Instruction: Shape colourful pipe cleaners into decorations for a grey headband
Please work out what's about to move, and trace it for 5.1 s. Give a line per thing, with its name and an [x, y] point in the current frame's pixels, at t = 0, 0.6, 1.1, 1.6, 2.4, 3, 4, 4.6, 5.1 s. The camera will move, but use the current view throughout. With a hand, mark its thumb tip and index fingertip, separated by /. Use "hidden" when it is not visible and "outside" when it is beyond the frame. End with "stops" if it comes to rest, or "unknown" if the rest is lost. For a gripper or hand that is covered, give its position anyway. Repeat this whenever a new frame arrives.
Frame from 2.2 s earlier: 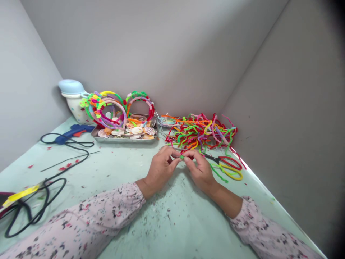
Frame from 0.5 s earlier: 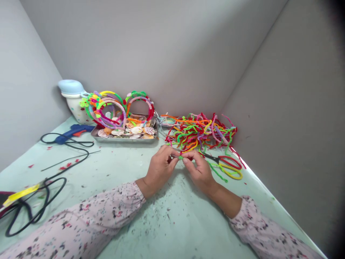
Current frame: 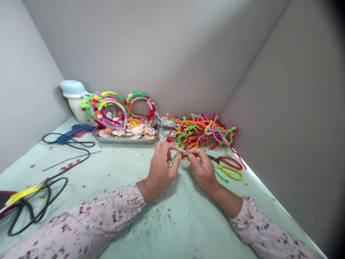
green pipe cleaner: [184, 153] [181, 154] [180, 156] [178, 157] [177, 156] [177, 155] [176, 151] stops
left hand: [178, 157]/[177, 151] [184, 157]/[183, 164] [183, 157]/[180, 164] [180, 156]/[177, 162] [177, 156]/[175, 162] [177, 151]/[176, 160] [176, 150]/[176, 156] [177, 150]/[177, 156] [177, 152]/[176, 160]
right hand: [191, 155]/[188, 153] [187, 158]/[185, 157] [185, 160]/[183, 159] [184, 160]/[183, 159] [182, 160]/[182, 159] stops

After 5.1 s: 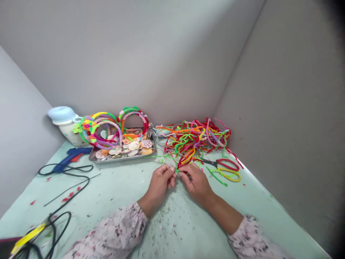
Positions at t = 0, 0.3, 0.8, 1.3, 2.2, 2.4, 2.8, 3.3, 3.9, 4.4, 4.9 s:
green pipe cleaner: [174, 167] [174, 166] [174, 164] [180, 166] [187, 162] [186, 162] [187, 159] [184, 160] [179, 160] [179, 159] [183, 160]
left hand: [175, 167]/[175, 175] [175, 167]/[175, 174] [175, 166]/[174, 173] [182, 174]/[180, 180] [182, 173]/[180, 178] [181, 172]/[179, 177] [181, 173]/[180, 178] [180, 171]/[178, 177] [177, 167]/[176, 173] [176, 167]/[176, 173] [179, 169]/[178, 176]
right hand: [182, 173]/[179, 173] [182, 174]/[179, 173] [181, 174]/[179, 173] [184, 172]/[182, 172] [189, 169]/[189, 168] [190, 170]/[190, 165] [195, 163]/[191, 157] [188, 169]/[189, 155] [182, 173]/[182, 172] [182, 173]/[181, 173] [184, 171]/[183, 173]

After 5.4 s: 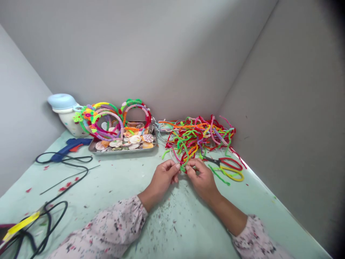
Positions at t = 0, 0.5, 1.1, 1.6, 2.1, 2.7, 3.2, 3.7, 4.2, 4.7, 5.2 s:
green pipe cleaner: [186, 156] [183, 156] [182, 156] [182, 157] [180, 157] [178, 157] [175, 155] [173, 154] [164, 157] stops
left hand: [181, 164]/[179, 172] [179, 163]/[178, 170] [179, 163]/[177, 170] [178, 162]/[178, 168] [178, 161]/[176, 165] [180, 164]/[177, 168] [179, 163]/[178, 169] [179, 163]/[177, 169] [179, 166]/[178, 167] [182, 168]/[180, 169] [179, 163]/[177, 171]
right hand: [188, 166]/[187, 169] [186, 168]/[185, 164] [183, 169]/[182, 167] [185, 168]/[183, 166] [185, 169]/[182, 167] [184, 171]/[182, 168] [185, 170]/[182, 168] [184, 171]/[182, 167] stops

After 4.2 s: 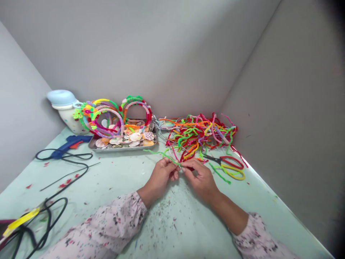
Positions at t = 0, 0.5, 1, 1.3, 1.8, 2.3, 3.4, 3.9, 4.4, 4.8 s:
left hand: [180, 163]/[178, 165] [182, 166]/[180, 167] [179, 161]/[178, 169] [179, 162]/[178, 168] [180, 162]/[178, 167] [181, 163]/[180, 167] [184, 165]/[182, 167] [183, 167]/[183, 169] stops

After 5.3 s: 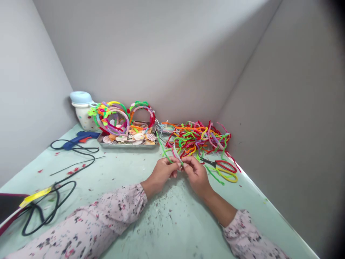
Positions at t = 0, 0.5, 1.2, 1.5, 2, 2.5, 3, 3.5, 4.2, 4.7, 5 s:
green pipe cleaner: [164, 152] [163, 151] [166, 151] [165, 151] [163, 151] [163, 152] [164, 150] [169, 149] stops
left hand: [180, 165]/[180, 166] [181, 164]/[179, 164] [181, 164]/[182, 164] [182, 164]/[182, 165] [180, 161]/[178, 160] [182, 162]/[180, 163] [181, 161]/[180, 162] [182, 162]/[179, 170] [178, 163]/[176, 169] stops

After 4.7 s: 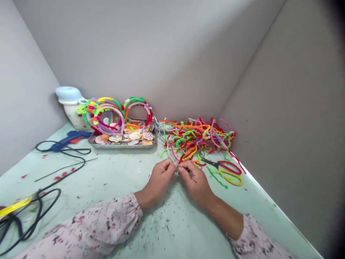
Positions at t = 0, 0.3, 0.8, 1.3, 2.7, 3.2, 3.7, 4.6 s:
grey headband: [172, 158] [172, 158] [171, 158] [171, 158] [170, 158] [163, 162] [152, 171] [147, 167]
green pipe cleaner: [168, 150] [167, 148] [167, 148] [167, 148] [164, 148] [152, 147] [140, 153] [134, 156]
left hand: [178, 163]/[172, 174] [178, 163]/[172, 174] [176, 162]/[173, 171] [176, 162]/[172, 170] [176, 162]/[173, 171] [163, 158]/[160, 168] [151, 166]/[151, 177] [155, 169]/[153, 169]
right hand: [180, 168]/[177, 171] [180, 169]/[178, 170] [180, 168]/[177, 168] [179, 167]/[177, 169] [181, 171]/[179, 171] [188, 166]/[186, 160] [160, 175]/[156, 171] [160, 171]/[157, 170]

